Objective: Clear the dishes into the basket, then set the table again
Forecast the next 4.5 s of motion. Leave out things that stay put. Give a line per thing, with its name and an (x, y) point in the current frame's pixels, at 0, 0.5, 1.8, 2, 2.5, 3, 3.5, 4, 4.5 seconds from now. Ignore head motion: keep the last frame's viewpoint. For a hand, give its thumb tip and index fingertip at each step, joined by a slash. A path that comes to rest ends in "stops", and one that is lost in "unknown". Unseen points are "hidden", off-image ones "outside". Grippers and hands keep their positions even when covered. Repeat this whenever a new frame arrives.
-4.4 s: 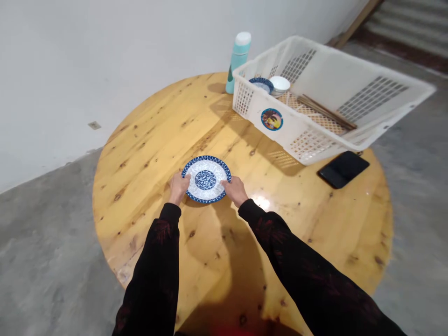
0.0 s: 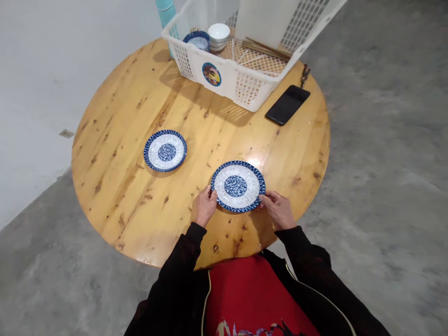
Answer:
right hand: (257, 194)/(259, 197) (258, 194)/(259, 197) (279, 260)/(281, 262) (274, 267)/(276, 268) (271, 267)/(273, 265) (292, 294)/(292, 291) (278, 307)/(275, 296) (226, 316)/(229, 302) (158, 316)/(169, 303)

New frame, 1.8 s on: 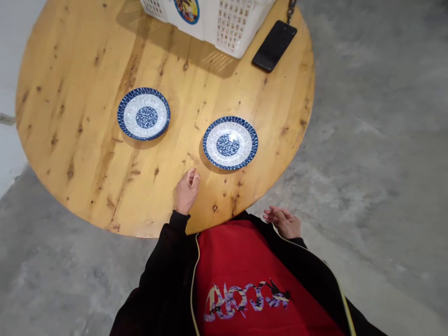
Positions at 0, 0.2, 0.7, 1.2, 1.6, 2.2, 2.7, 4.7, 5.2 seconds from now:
blue and white patterned plate: (144, 114) (144, 114) (144, 114) (144, 114) (144, 114) (144, 114) (144, 114) (146, 119) (131, 127)
right hand: (271, 206)/(271, 209) (267, 214)/(268, 215) (264, 214)/(264, 214) (282, 232)/(281, 230) (272, 245)/(268, 238) (230, 263)/(231, 252) (168, 281)/(176, 268) (163, 133)/(168, 126) (145, 151)/(153, 145)

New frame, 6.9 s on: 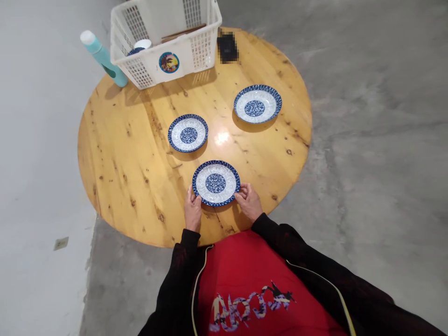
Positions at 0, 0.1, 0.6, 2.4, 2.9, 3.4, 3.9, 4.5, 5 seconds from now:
left hand: (202, 193)/(193, 183) (202, 193)/(193, 183) (203, 192)/(194, 184) (200, 192)/(203, 191) (199, 194)/(201, 191) (184, 220)/(183, 215) (223, 243)/(221, 237) (234, 277)/(230, 268) (213, 281)/(211, 271)
right hand: (232, 192)/(238, 188) (232, 192)/(238, 188) (235, 194)/(237, 188) (238, 190)/(240, 189) (249, 205)/(251, 204) (250, 218)/(251, 216) (282, 234)/(280, 230) (284, 251)/(280, 244) (260, 254)/(259, 247)

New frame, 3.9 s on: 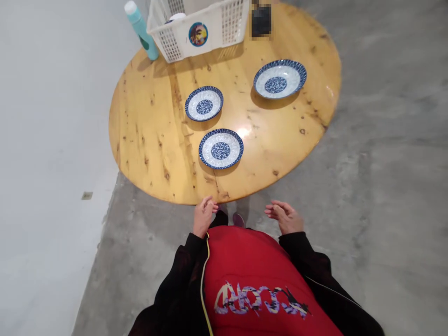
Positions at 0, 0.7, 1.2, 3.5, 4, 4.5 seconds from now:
blue and white patterned plate: (204, 105) (204, 105) (204, 105) (209, 110) (204, 106) (186, 100)
left hand: (212, 200)/(212, 197) (216, 228)/(215, 224) (197, 228)/(197, 223) (162, 121)/(168, 119) (185, 111)/(189, 105) (162, 101)/(167, 94)
right hand: (270, 202)/(270, 203) (267, 217)/(267, 215) (244, 216)/(246, 213) (217, 119)/(223, 118) (215, 115)/(218, 112) (196, 115)/(201, 109)

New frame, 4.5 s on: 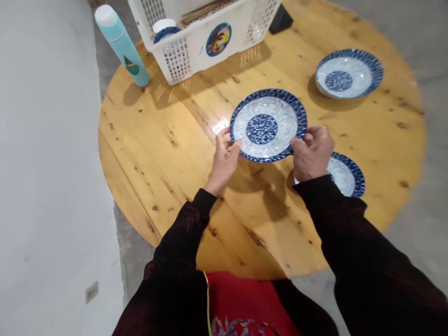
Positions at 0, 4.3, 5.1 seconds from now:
blue and white patterned plate: (267, 126) (201, 201) (198, 197)
left hand: (239, 139)/(233, 126) (179, 202)/(181, 205) (170, 200)/(175, 198)
right hand: (291, 141)/(297, 132) (219, 220)/(221, 212) (219, 231)/(219, 226)

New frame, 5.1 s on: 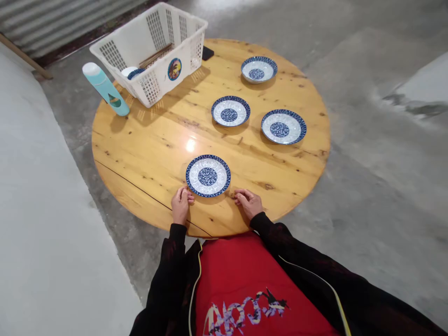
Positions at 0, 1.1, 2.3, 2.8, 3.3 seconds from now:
left hand: (187, 187)/(189, 188) (195, 180)/(197, 182) (198, 183)/(197, 190) unknown

